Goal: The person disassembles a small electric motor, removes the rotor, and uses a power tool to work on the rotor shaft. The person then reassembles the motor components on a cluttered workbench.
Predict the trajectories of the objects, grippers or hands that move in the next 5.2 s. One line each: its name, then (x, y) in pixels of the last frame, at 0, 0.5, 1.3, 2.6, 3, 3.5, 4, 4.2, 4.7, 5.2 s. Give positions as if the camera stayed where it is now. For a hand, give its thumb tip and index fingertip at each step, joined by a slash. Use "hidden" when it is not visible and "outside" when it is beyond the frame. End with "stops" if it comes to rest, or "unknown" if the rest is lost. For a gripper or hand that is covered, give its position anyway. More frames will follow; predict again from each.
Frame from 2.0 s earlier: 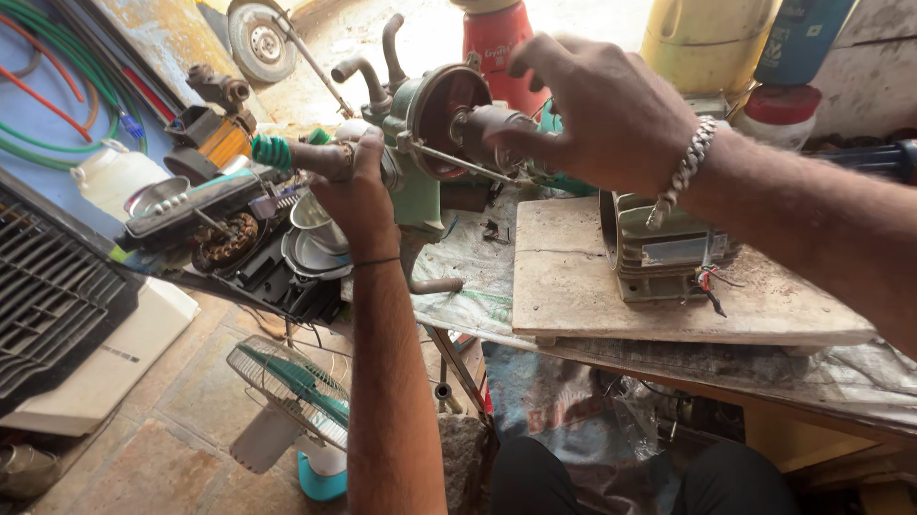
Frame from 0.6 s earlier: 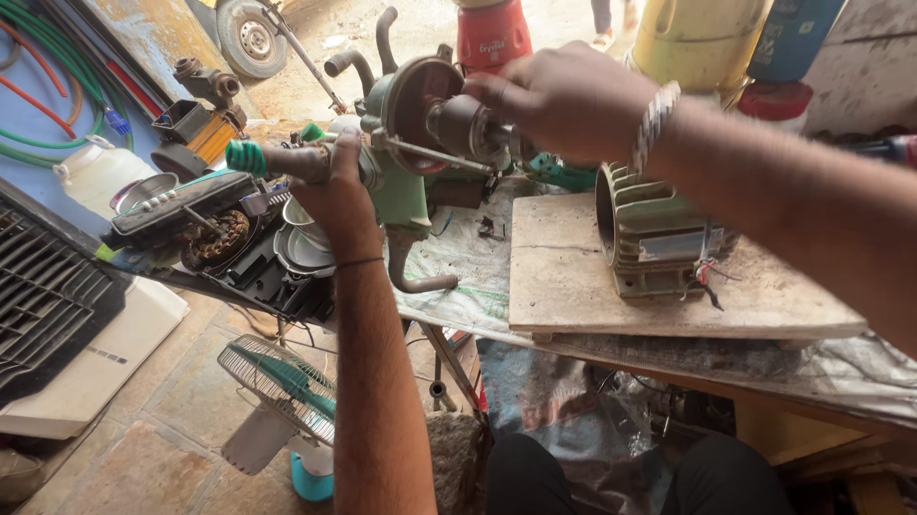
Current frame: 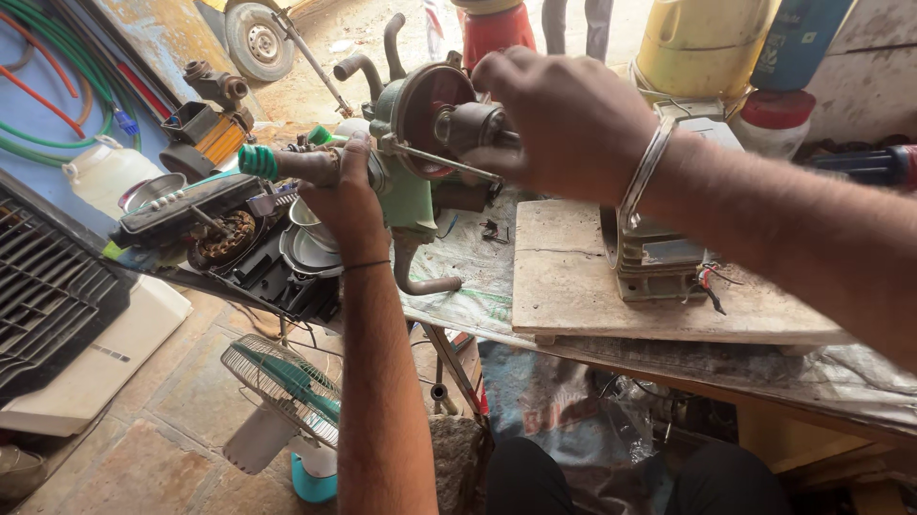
left hand: (356, 141)/(338, 141) (361, 137)/(347, 137) (368, 130)/(352, 129) (365, 140)/(350, 139) (362, 144)/(345, 142) (369, 141)/(353, 139) (370, 137)/(353, 135) (369, 137)/(354, 138) (370, 134)/(355, 136) (373, 130)/(355, 128)
right hand: (477, 133)/(514, 94) (475, 160)/(489, 87) (485, 168)/(509, 80) (482, 138)/(493, 102) (495, 150)/(520, 116) (490, 135)/(514, 97) (505, 123)/(556, 157) (486, 182)/(515, 100) (485, 147)/(518, 90) (486, 119)/(535, 94)

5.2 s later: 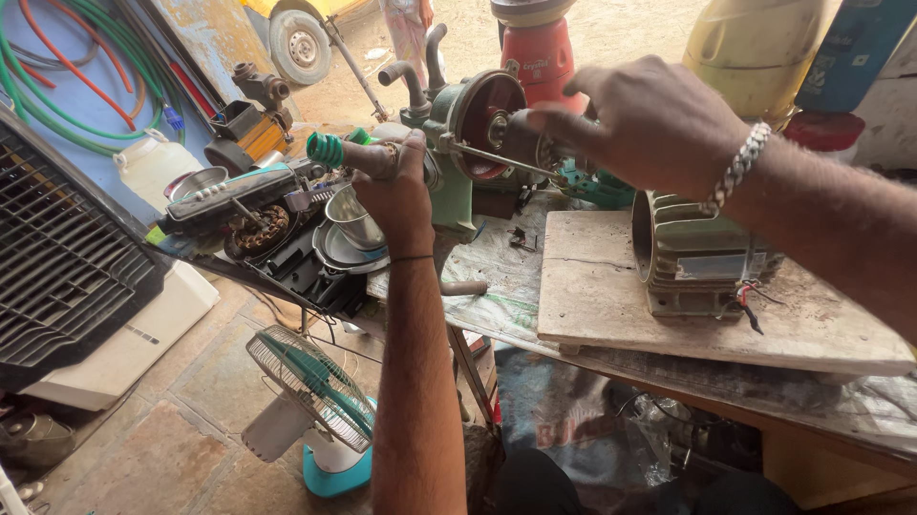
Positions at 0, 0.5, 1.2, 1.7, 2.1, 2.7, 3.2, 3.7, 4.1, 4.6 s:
left hand: (416, 135)/(398, 133) (420, 132)/(409, 136) (416, 133)/(401, 134) (422, 132)/(411, 136) (428, 131)/(419, 138) (415, 132)/(403, 137) (412, 134)/(398, 140) (417, 134)/(405, 141) (427, 132)/(420, 142) (425, 133)/(408, 132)
right hand: (531, 129)/(578, 107) (547, 146)/(591, 113) (535, 177)/(557, 116) (529, 153)/(574, 124) (538, 178)/(554, 110) (545, 156)/(560, 103) (550, 162)/(565, 118) (552, 158)/(555, 128) (557, 156)/(586, 131) (566, 171)/(594, 130)

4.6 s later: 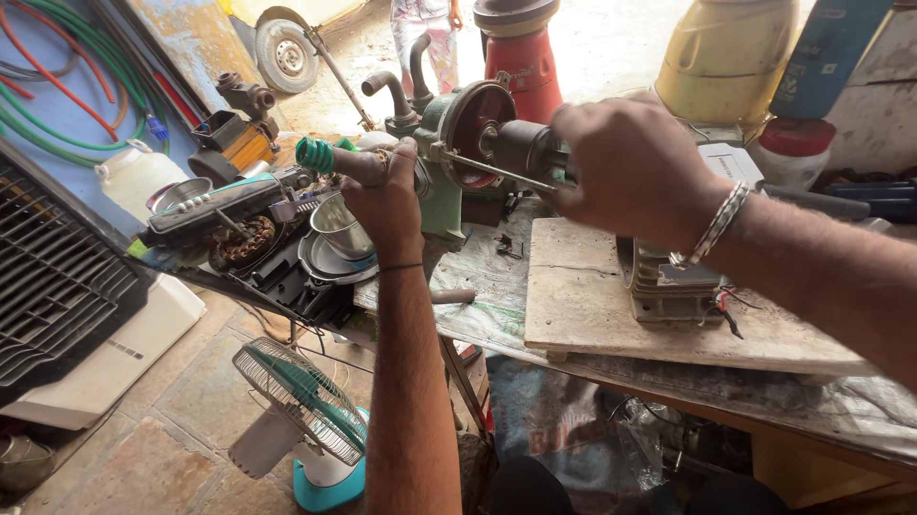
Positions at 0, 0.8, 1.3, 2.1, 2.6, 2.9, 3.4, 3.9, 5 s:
right hand: (548, 179)/(573, 138) (510, 205)/(528, 128) (524, 157)/(553, 116) (534, 174)/(567, 134) (538, 164)/(571, 133) (523, 187)/(551, 117) (528, 173)/(551, 115) (517, 165)/(552, 115) (534, 183)/(547, 110)

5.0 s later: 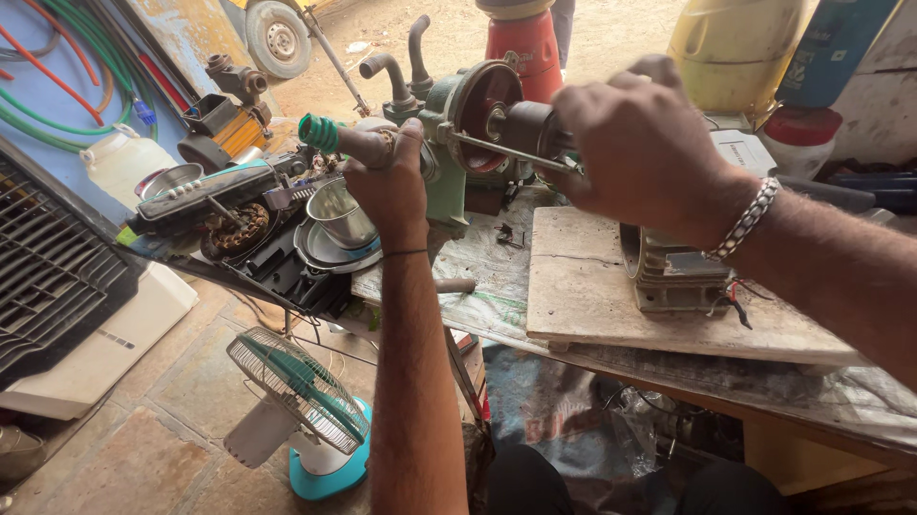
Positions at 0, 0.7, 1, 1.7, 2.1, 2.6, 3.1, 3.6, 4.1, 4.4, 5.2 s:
right hand: (540, 169)/(555, 93) (549, 183)/(556, 96) (544, 146)/(570, 134) (599, 203)/(633, 134) (636, 183)/(657, 157) (615, 176)/(647, 161) (611, 205)/(648, 176) (618, 211)/(655, 180) (621, 208)/(661, 185) (612, 206)/(654, 177) (614, 191)/(654, 195)

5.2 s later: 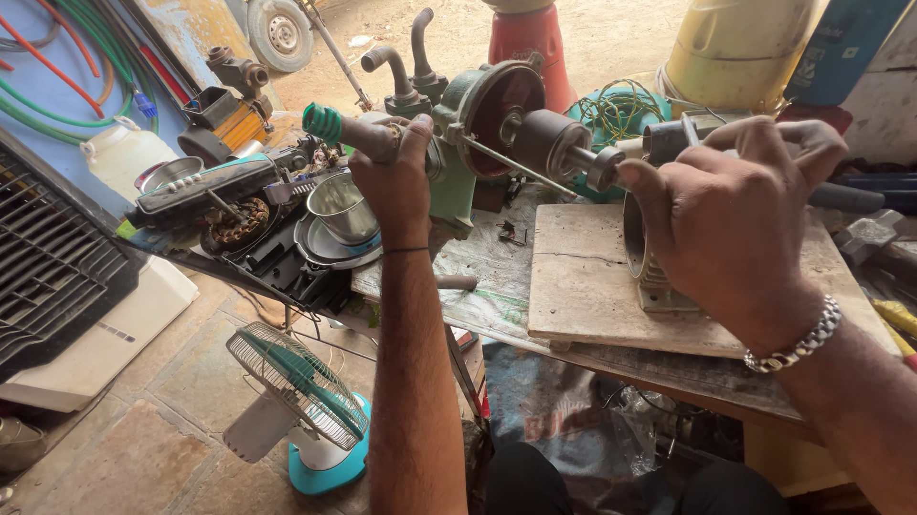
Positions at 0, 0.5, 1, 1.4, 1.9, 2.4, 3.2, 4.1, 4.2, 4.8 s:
green pump housing with rotor and shaft: (477, 129) (482, 143) (575, 231) (603, 327) (778, 432) (738, 433) (896, 345) (878, 302) (882, 301) (868, 304)
wooden board: (671, 296) (671, 296) (671, 296) (671, 296) (671, 296) (723, 281) (599, 279) stops
left hand: (422, 123)/(409, 127) (430, 130)/(416, 128) (526, 209)/(518, 196) (609, 315)/(602, 281) (679, 410)/(665, 366) (634, 416)/(619, 367) outside/(895, 280) outside/(845, 204) outside/(849, 200) outside/(857, 196)
right hand: (620, 189)/(660, 193) (613, 247)/(671, 255) (638, 423)/(644, 435) outside/(660, 502) (782, 407)/(901, 327) (698, 359)/(771, 298) outside outside outside outside

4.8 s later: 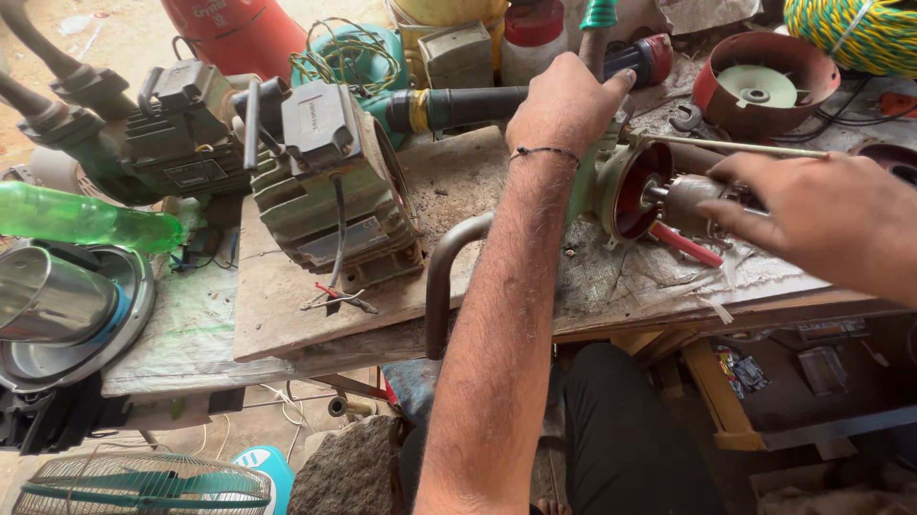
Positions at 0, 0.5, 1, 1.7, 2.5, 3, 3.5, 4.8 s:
green pump housing with rotor and shaft: (620, 189) (624, 187) (641, 179) (695, 12) outside outside outside outside
left hand: (633, 81)/(585, 87) (632, 74)/(592, 79) (662, 63)/(623, 61) outside outside outside outside outside
right hand: (708, 220)/(731, 177) (688, 197)/(716, 222) (748, 278)/(689, 222) (751, 121)/(755, 15) (719, 92)/(744, 2) (766, 87)/outside outside/(731, 74) (844, 37)/(779, 77)

